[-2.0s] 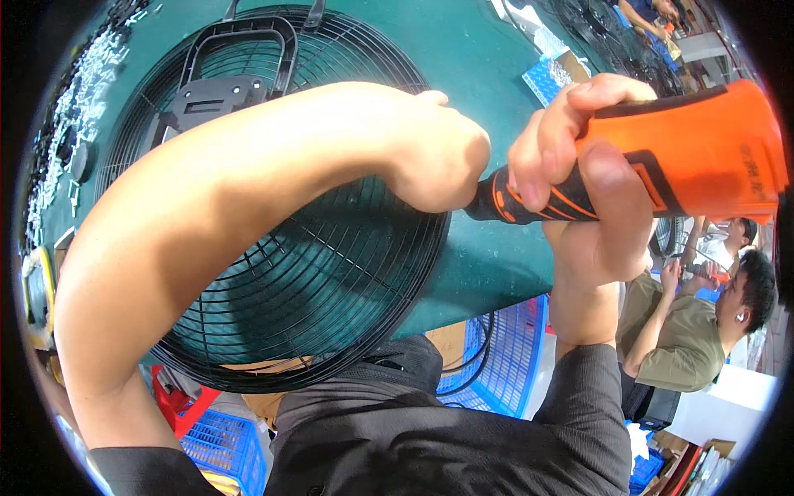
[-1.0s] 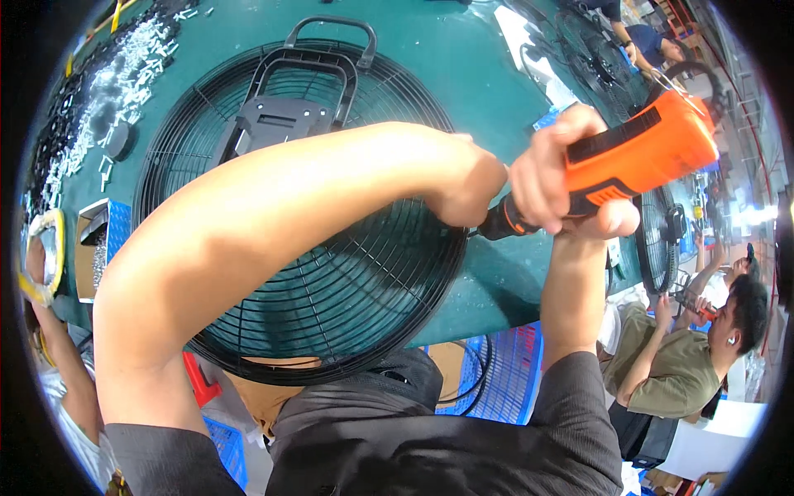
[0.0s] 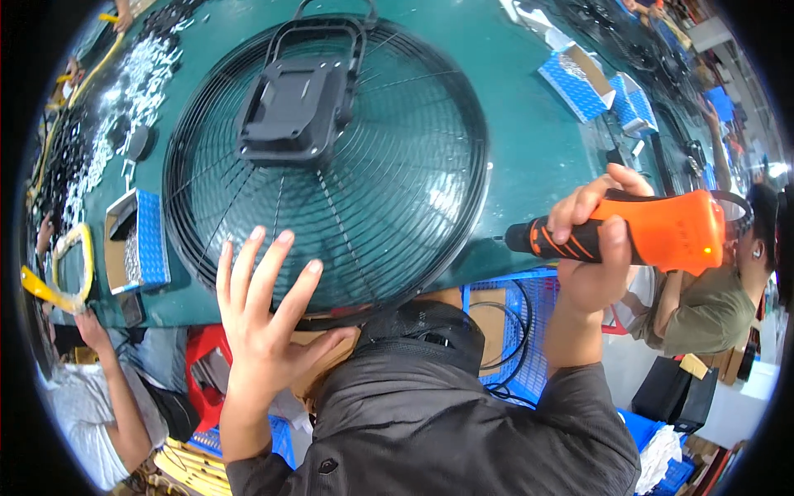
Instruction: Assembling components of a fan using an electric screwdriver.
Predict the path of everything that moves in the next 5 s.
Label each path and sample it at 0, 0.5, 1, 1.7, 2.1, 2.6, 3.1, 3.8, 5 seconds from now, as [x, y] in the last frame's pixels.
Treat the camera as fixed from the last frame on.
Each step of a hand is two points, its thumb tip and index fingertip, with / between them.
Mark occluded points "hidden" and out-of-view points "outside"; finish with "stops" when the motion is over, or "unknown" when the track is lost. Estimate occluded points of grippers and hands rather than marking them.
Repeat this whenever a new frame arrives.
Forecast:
orange electric screwdriver: [620, 231] [596, 232] [586, 149] [575, 170] [545, 156] [544, 162] [562, 178] [564, 371] [548, 323]
black fan grille with motor housing: [325, 167] [317, 145] [317, 145] [317, 145] [317, 145] [317, 145] [317, 145] [317, 145] [317, 165]
small silver screw: hidden hidden hidden hidden hidden hidden hidden [402, 347] [401, 273]
left hand: [342, 327]/[317, 265] [261, 275]/[223, 228] [136, 240]/[135, 232] [118, 217]/[120, 214] [120, 203]/[122, 206] [112, 209]/[115, 208] [274, 359]/[279, 354] [384, 348]/[396, 341] [401, 286]/[378, 252]
right hand: [618, 222]/[614, 168] [578, 244]/[588, 174] [516, 159]/[543, 122] [591, 141]/[586, 144] [568, 126]/[556, 129] [568, 129]/[554, 134] [591, 146]/[574, 143] [630, 418]/[661, 331] [568, 402]/[629, 326]

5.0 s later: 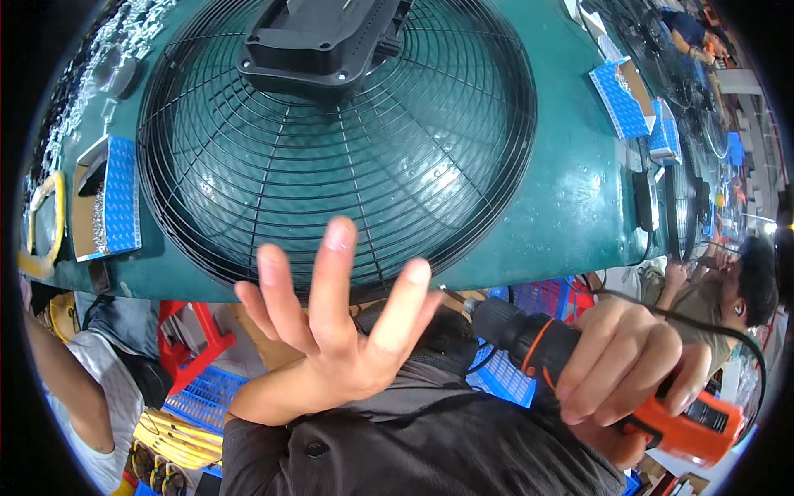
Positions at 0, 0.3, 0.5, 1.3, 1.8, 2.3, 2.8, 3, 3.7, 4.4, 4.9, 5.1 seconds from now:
orange electric screwdriver: [602, 378] [593, 363] [583, 363] [540, 392] [544, 370] [526, 374] [645, 262] [639, 253] [656, 305] [655, 313] [644, 274] [640, 267]
black fan grille with motor housing: [337, 124] [338, 128] [333, 127] [322, 142] [321, 144] [318, 148] [297, 140] [303, 131] [398, 130] [387, 108] stops
small silver screw: [443, 289] [435, 271] [428, 274] [384, 280] [398, 276] [392, 277] hidden hidden hidden hidden hidden hidden
left hand: [430, 296]/[416, 257] [432, 279]/[409, 236] [431, 281]/[415, 237] [385, 300]/[363, 236] [390, 297]/[370, 238] [385, 293]/[370, 237] [261, 301]/[240, 213] [214, 276]/[200, 183] [374, 305]/[347, 189] [81, 215]/[79, 200] [120, 212]/[119, 208] [106, 211]/[107, 200]
right hand: [605, 456]/[675, 399] [584, 455]/[662, 389] [570, 460]/[651, 396] [513, 458]/[578, 428] [538, 449]/[629, 391] [501, 462]/[560, 442] [700, 279]/[702, 202] [667, 248]/[660, 196] [647, 314]/[668, 242] [618, 333]/[650, 262] [625, 278]/[643, 219] [620, 265]/[637, 209]

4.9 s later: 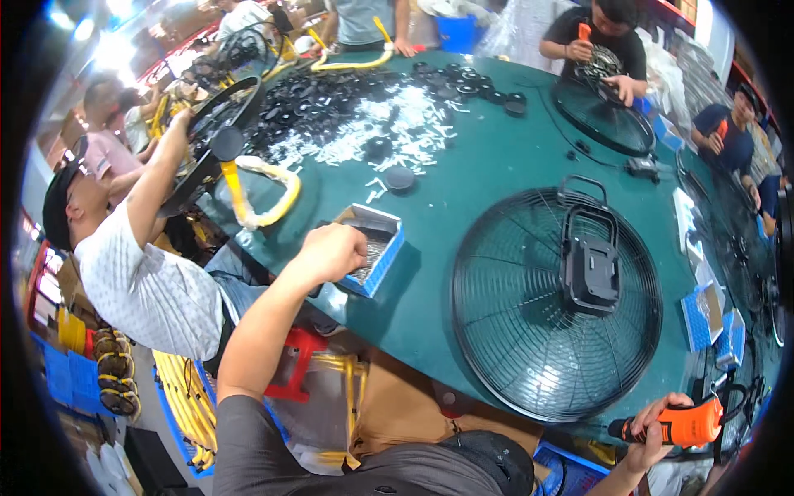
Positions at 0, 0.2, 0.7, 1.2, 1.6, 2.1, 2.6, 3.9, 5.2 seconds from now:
orange electric screwdriver: [667, 425] [667, 422] [653, 470] [623, 473] [620, 473] [621, 474] [601, 476] [595, 435] [654, 351]
black fan grille with motor housing: [558, 301] [558, 301] [558, 301] [558, 301] [558, 301] [558, 301] [552, 318] [544, 322] [535, 299]
small silver screw: hidden hidden hidden [511, 448] [515, 448] [517, 452] [559, 407] [545, 392] hidden
left hand: [361, 262]/[360, 258] [354, 252]/[357, 246] [487, 412]/[503, 409] [502, 450]/[526, 435] [505, 451]/[529, 436] [510, 455]/[534, 439] [546, 410]/[566, 383] [515, 411]/[536, 360] [494, 410]/[498, 340]
right hand: [653, 425]/[675, 393] [653, 418]/[673, 387] [674, 492]/[698, 446] outside/[692, 445] outside/[691, 446] outside/[671, 465] outside/[623, 487] [566, 471]/[605, 436] [647, 334]/[645, 337]

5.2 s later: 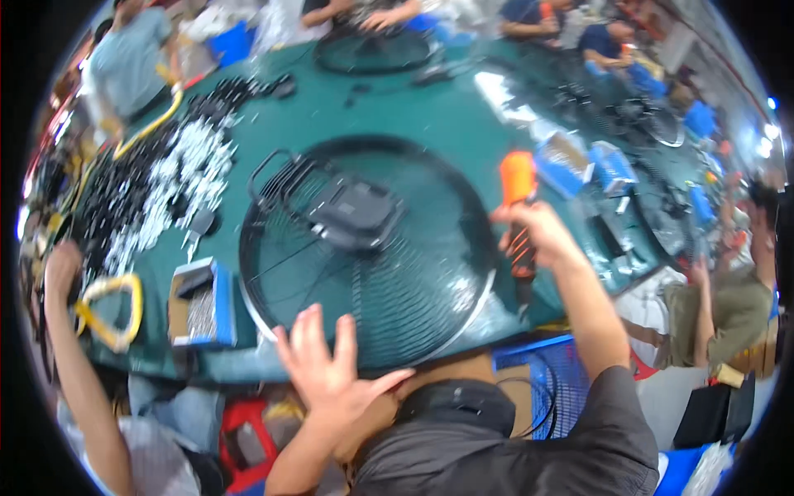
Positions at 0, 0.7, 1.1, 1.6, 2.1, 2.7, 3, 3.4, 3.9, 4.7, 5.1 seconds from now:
orange electric screwdriver: [521, 226] [577, 299] [578, 278] [583, 341] [534, 392] [524, 386] [491, 389] [469, 374] [428, 386] [543, 287] [532, 231]
black fan grille with motor housing: [366, 254] [357, 268] [357, 268] [357, 268] [357, 268] [357, 268] [363, 279] [360, 281] [356, 288] [350, 258] [364, 247]
small silver screw: hidden hidden hidden hidden [420, 406] [412, 376] [407, 356] [392, 353] hidden hidden hidden
left hand: [402, 371]/[346, 314] [210, 316]/[208, 311] [201, 307]/[200, 302] [386, 406]/[392, 396] [407, 407]/[421, 402] [425, 396]/[413, 377] [418, 367]/[399, 341] [415, 371]/[393, 338] [396, 385]/[368, 339] [326, 375]/[297, 297] [413, 363]/[353, 310]
right hand: [502, 216]/[504, 218] [543, 297]/[555, 268] [546, 285]/[555, 251] [636, 331]/[621, 286] [603, 409]/[604, 351] [563, 422]/[576, 369] [514, 449]/[517, 401] [469, 435]/[476, 371] [431, 440]/[405, 394] [523, 290]/[525, 274] [528, 212]/[527, 204]

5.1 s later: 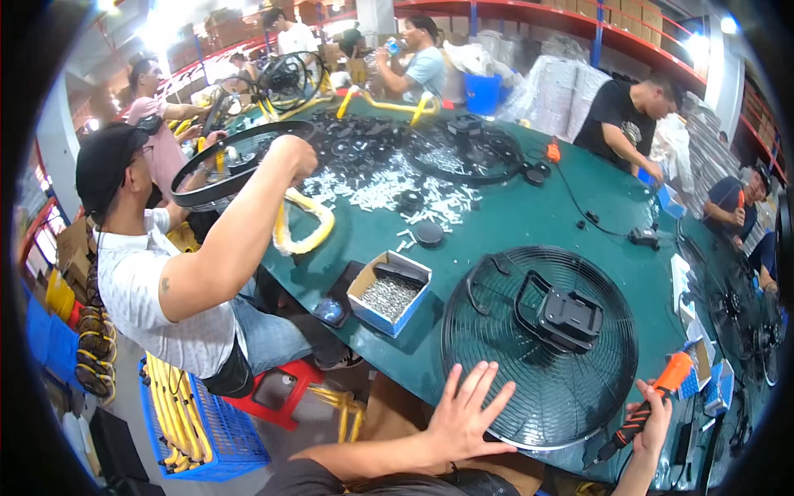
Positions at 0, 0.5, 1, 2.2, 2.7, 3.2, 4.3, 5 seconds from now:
orange electric screwdriver: [645, 407] [651, 455] [647, 460] [626, 481] [620, 484] [612, 488] [577, 483] [539, 446]
black fan grille with motor housing: [540, 345] [540, 347] [540, 347] [540, 347] [540, 347] [540, 347] [540, 347] [522, 366]
small silver screw: hidden hidden hidden [489, 456] [486, 458] [482, 472] [499, 450] [498, 419]
left hand: [514, 445]/[512, 381] [390, 300]/[384, 290] [386, 292]/[387, 287] [489, 457]/[497, 449] [487, 459]/[493, 451] [482, 470]/[490, 464] [486, 462]/[494, 441] [493, 437]/[504, 403]
right hand: [653, 390]/[655, 384] [628, 445]/[653, 430] [618, 450]/[645, 436] [647, 489]/[656, 457] [634, 493]/[644, 463] outside/[630, 470] outside/[611, 483] [517, 479]/[554, 440]

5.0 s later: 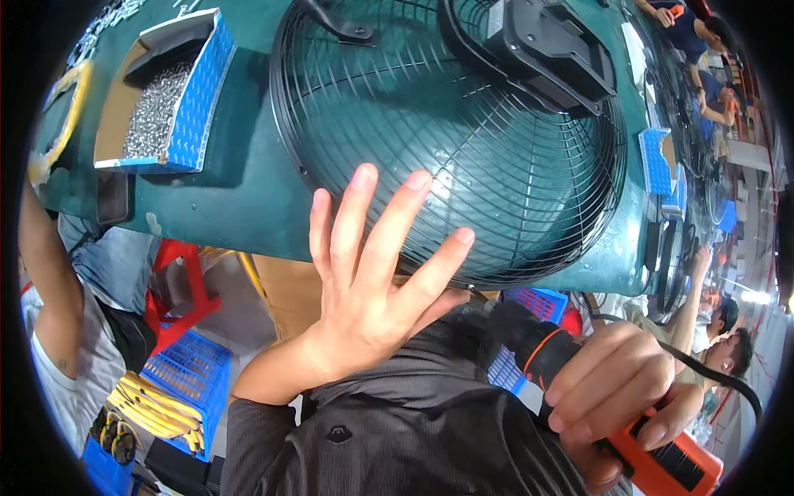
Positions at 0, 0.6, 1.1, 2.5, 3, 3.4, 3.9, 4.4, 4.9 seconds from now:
orange electric screwdriver: [602, 399] [600, 385] [650, 356] [669, 315] [661, 284] [658, 288] [672, 308] [660, 396] [645, 402]
black fan grille with motor housing: [453, 130] [458, 135] [468, 105] stops
small silver screw: [471, 288] [452, 283] [468, 291] hidden hidden hidden hidden hidden hidden
left hand: [454, 287]/[461, 231] [460, 280]/[459, 238] [408, 247]/[353, 144] [153, 126]/[159, 100] [175, 121]/[177, 112] [167, 110]/[166, 105] [168, 116]/[170, 87] [450, 344]/[487, 346] [451, 354]/[501, 358]
right hand: [570, 470]/[653, 437] [560, 473]/[625, 434] [665, 413]/[705, 352] [667, 301]/[682, 273] [664, 268]/[674, 252] [661, 270]/[671, 255] [680, 295]/[689, 272] [699, 418]/[716, 367] [687, 433]/[710, 375]

